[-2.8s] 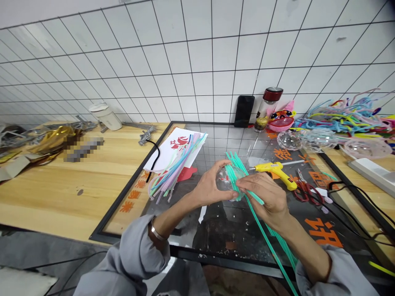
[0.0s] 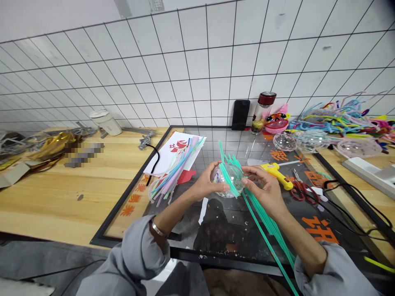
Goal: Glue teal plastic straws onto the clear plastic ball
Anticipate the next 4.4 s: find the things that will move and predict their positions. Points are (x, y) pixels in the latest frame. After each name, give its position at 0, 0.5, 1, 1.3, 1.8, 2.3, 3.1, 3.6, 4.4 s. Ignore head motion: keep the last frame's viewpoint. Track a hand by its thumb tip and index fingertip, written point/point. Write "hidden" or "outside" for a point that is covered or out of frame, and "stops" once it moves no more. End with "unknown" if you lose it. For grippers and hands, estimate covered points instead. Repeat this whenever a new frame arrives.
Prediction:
teal straw: (229, 177) (224, 171) (224, 171) (225, 171) (225, 171) (225, 171) (234, 187) (233, 184) (232, 184)
yellow hot glue gun: (275, 172) (275, 172) (275, 172) (275, 172) (275, 172) (275, 172) (275, 172) (275, 172) (277, 160)
left hand: (231, 188)/(225, 164) (218, 172)/(227, 169) (221, 175)/(225, 165) (223, 175)/(223, 164) (225, 177)/(223, 164) (227, 180)/(224, 163) (235, 206)/(234, 170) (234, 201)/(230, 168) (235, 200)/(230, 169)
right hand: (242, 179)/(241, 170) (239, 183)/(240, 168) (234, 187)/(238, 166) (236, 190)/(233, 172) (236, 191)/(230, 176) (235, 193)/(230, 177) (236, 195)/(227, 177) (261, 171)/(257, 162) (272, 166)/(281, 165)

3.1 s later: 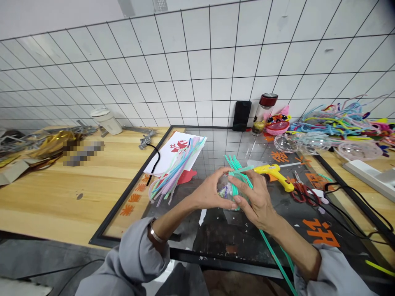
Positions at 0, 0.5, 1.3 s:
yellow hot glue gun: (274, 173) (274, 173) (278, 161)
right hand: (237, 196)/(229, 178) (262, 172)/(258, 163) (273, 168)/(282, 166)

